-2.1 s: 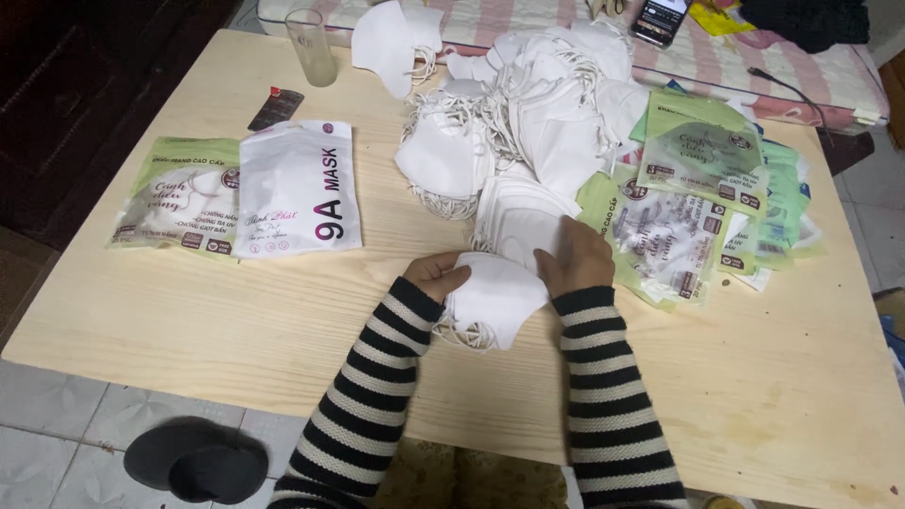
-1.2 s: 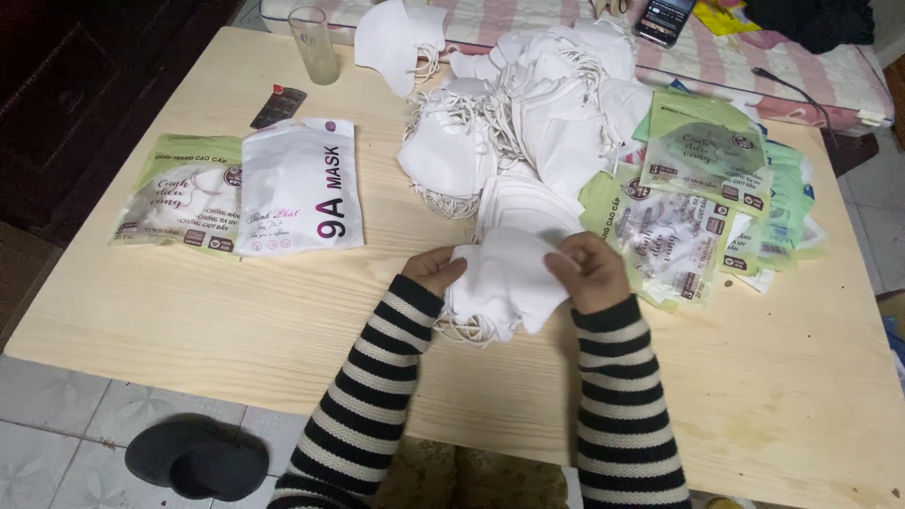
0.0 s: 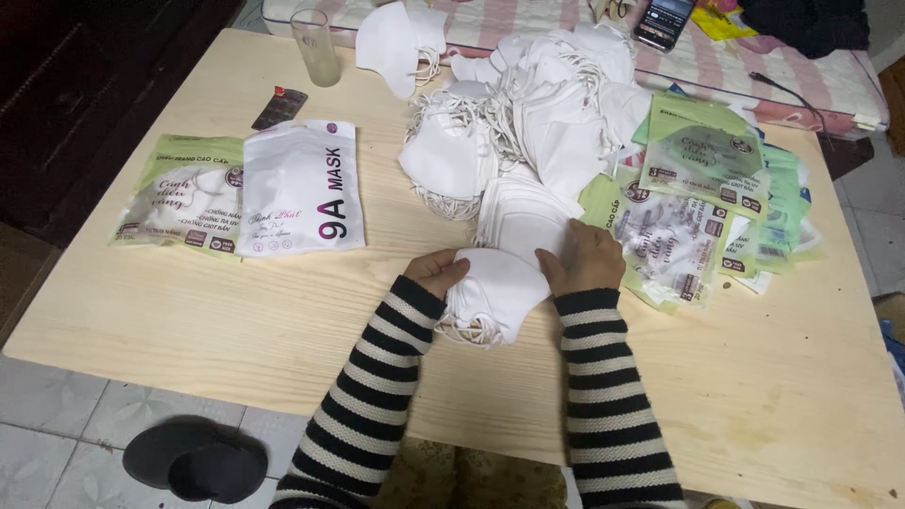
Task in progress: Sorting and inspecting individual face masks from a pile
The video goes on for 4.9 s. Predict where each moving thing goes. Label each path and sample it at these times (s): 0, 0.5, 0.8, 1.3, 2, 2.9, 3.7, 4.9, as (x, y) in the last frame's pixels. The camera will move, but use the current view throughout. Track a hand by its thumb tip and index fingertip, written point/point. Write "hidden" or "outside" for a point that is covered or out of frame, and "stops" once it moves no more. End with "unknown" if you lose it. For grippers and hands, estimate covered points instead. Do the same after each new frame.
white face mask: (534, 226) (534, 226) (531, 235) (578, 253) (495, 289) hidden hidden hidden
white face mask: hidden hidden hidden hidden (536, 225) (536, 225) (570, 230) (499, 281)
left hand: (469, 259)/(475, 253) (470, 258)/(475, 253) (467, 259)/(473, 255) (464, 256)/(469, 251) (460, 254)/(466, 249) (472, 261)/(477, 252) (469, 260)/(473, 251) (463, 254)/(464, 239)
right hand: (541, 253)/(575, 222) (541, 252)/(562, 220) (543, 243)/(559, 235) (626, 231)/(635, 236) (504, 267)/(515, 260) (542, 252)/(576, 219) (602, 227)/(616, 230) (521, 257)/(531, 249)

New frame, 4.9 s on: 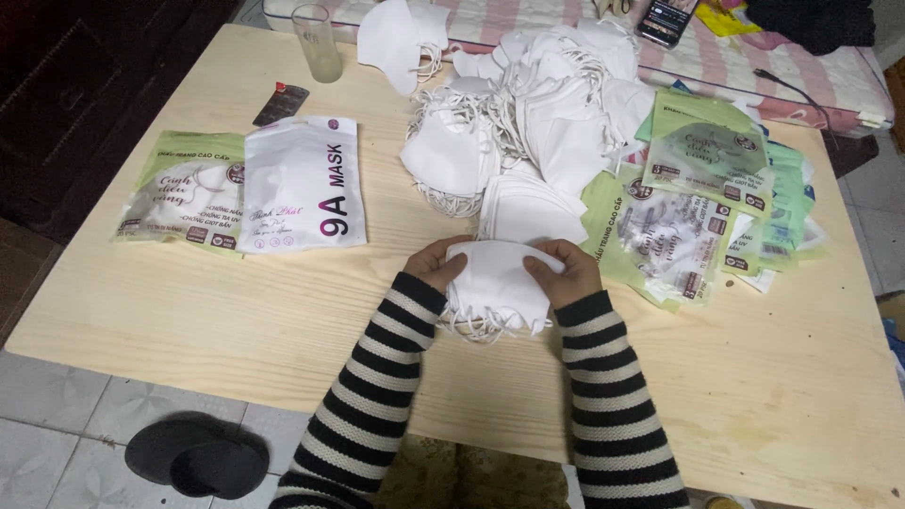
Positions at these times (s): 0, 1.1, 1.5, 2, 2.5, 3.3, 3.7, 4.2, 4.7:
stack of white face masks: (495, 291) (488, 298) (480, 294) (471, 298) (485, 289) stops
white face mask: (537, 216) (537, 216) (528, 231) (529, 262) (493, 272) hidden hidden hidden hidden
white face mask: hidden hidden hidden hidden (536, 214) (536, 214) (560, 216) (503, 272) (486, 275)
left hand: (465, 252)/(465, 236) (469, 258)/(469, 249) (461, 252)/(460, 245) (454, 243)/(461, 239) stops
right hand: (523, 255)/(532, 247) (545, 246)/(579, 217) (561, 234)/(571, 233) (564, 236)/(570, 233) (530, 252)/(534, 250) (546, 247)/(581, 215) (599, 222)/(604, 220) (532, 254)/(537, 249) (531, 247)/(529, 243)

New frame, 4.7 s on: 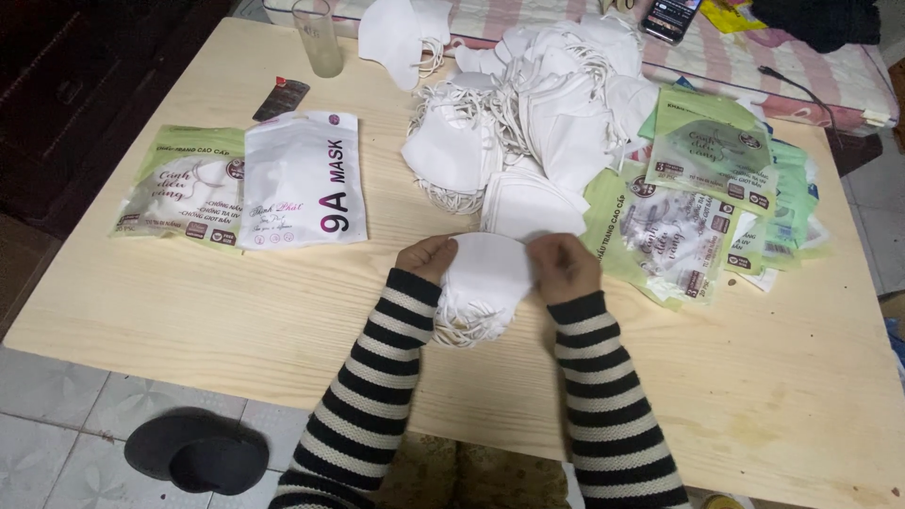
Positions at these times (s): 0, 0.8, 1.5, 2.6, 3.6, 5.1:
white face mask: (537, 209) (537, 209) (535, 221) (494, 275) hidden hidden
white face mask: hidden hidden hidden (535, 208) (547, 217) (488, 282)
left hand: (454, 239)/(460, 238) (459, 246)/(462, 242) (461, 244)/(463, 242) (450, 240)/(458, 240) (458, 260)/(457, 234) (460, 251)/(460, 242)
right hand: (533, 246)/(531, 241) (548, 245)/(583, 211) (568, 230)/(576, 224) (542, 254)/(544, 256) (589, 221)/(596, 220) (543, 238)/(575, 209)

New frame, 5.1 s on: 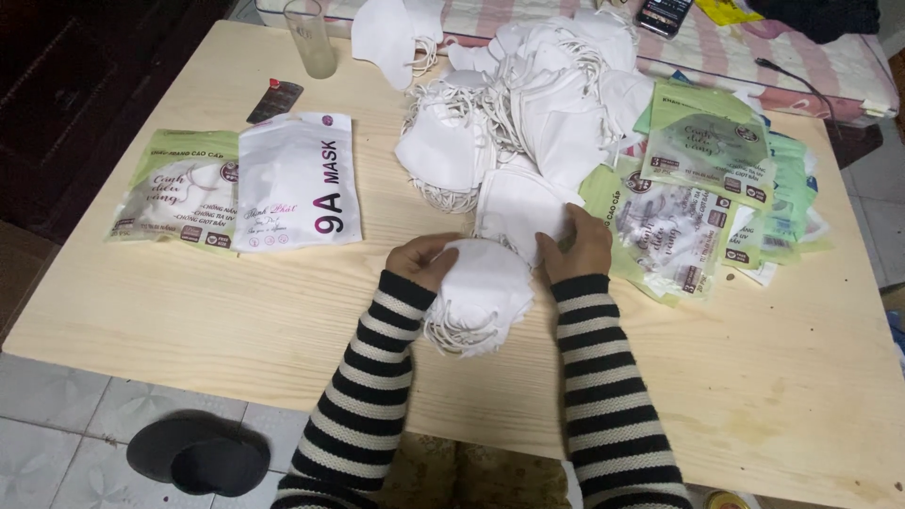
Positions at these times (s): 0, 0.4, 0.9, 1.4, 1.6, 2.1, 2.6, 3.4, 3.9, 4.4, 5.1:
stack of white face masks: (481, 291) (480, 289) (475, 285) (474, 276) (471, 274) (371, 233) (380, 234) (480, 286) (475, 284) (484, 280) (487, 280)
white face mask: (526, 209) (521, 211) (523, 230) (477, 253) (470, 251) hidden hidden hidden hidden hidden hidden
white face mask: hidden hidden hidden hidden hidden hidden hidden (537, 237) (508, 271) (488, 272) hidden
left hand: (456, 250)/(456, 241) (447, 240)/(451, 235) (432, 234)/(438, 228) (429, 226)/(437, 220) (428, 225)/(432, 213) (370, 211)/(378, 185) (378, 223)/(386, 216) (452, 246)/(459, 245) (446, 243)/(455, 241) (460, 249)/(464, 238) (460, 249)/(465, 239)
right hand: (540, 236)/(572, 206) (540, 238)/(559, 216) (553, 230)/(568, 217) (510, 251)/(516, 243) (499, 260)/(512, 249) (487, 302)/(515, 268) (520, 276)/(531, 259) (556, 230)/(575, 234) (514, 257)/(534, 249) (509, 252)/(518, 246) (552, 233)/(563, 225)

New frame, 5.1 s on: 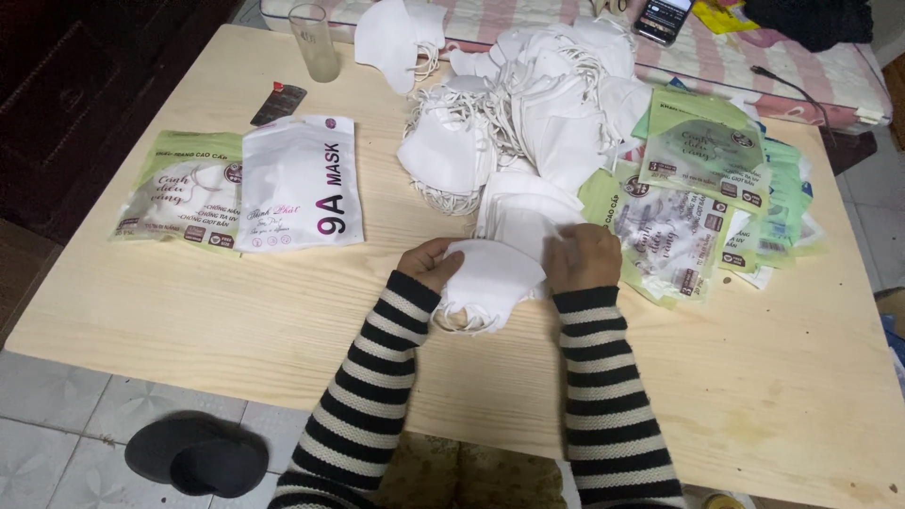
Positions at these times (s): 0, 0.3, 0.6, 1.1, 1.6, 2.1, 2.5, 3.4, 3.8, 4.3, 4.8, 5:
white face mask: (533, 230) (576, 216) (500, 276) (491, 280) hidden hidden hidden hidden hidden hidden hidden hidden
white face mask: hidden hidden hidden (534, 219) (533, 232) (518, 277) (494, 281) hidden hidden hidden hidden hidden
white face mask: hidden hidden hidden hidden hidden hidden (538, 219) (533, 237) (525, 278) (492, 285) hidden hidden
right hand: (552, 236)/(563, 229) (624, 227)/(636, 233) (531, 256)/(536, 248) (533, 241)/(537, 241) (550, 238)/(562, 236) (537, 250)/(550, 238) (511, 263)/(519, 256) (560, 240)/(568, 238) (533, 255)/(548, 242) (509, 265)/(519, 261) (539, 243)/(580, 201) (541, 241)/(580, 202)

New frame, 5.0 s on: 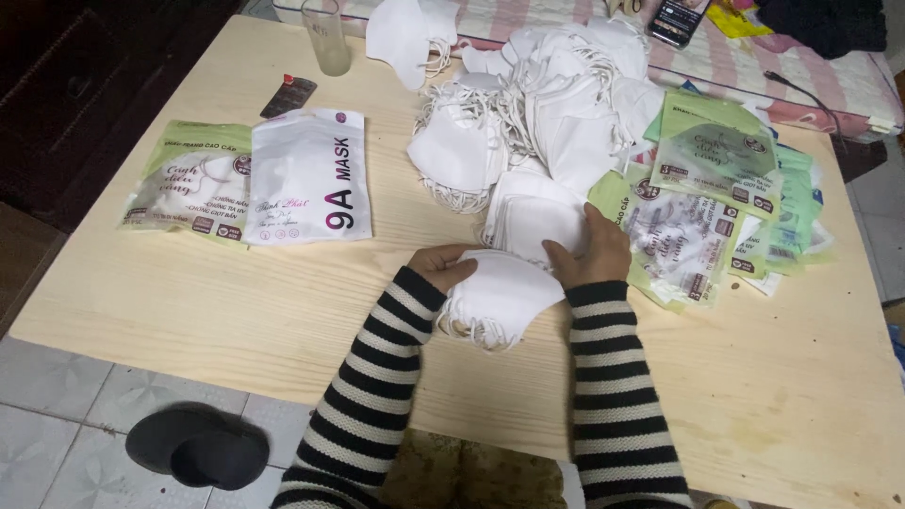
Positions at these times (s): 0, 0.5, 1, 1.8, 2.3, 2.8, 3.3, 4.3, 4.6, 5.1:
stack of white face masks: (499, 296) (497, 293) (494, 291) (497, 292) (496, 293) (497, 288) (480, 293) (494, 288) (494, 287) (486, 292)
white face mask: (543, 226) (578, 219) (504, 283) hidden hidden hidden hidden hidden hidden hidden
white face mask: hidden hidden (542, 224) (542, 224) (542, 224) (580, 245) (537, 258) (500, 279) hidden hidden
white face mask: hidden hidden hidden hidden hidden hidden hidden (544, 225) (541, 228) (513, 264)
left hand: (479, 256)/(482, 245) (475, 252)/(476, 242) (466, 249)/(471, 243) (475, 258)/(475, 228) (474, 258)/(485, 250) (470, 257)/(478, 247) (462, 239)/(472, 246) (466, 251)/(469, 253) (466, 250)/(470, 252) (461, 245)/(466, 252)
right hand: (548, 241)/(588, 203) (623, 226)/(636, 229) (533, 265)/(541, 260) (557, 240)/(583, 217) (550, 244)/(586, 210) (614, 230)/(625, 238) (578, 240)/(589, 234) (555, 250)/(589, 216) (574, 229)/(580, 229) (543, 252)/(550, 242)

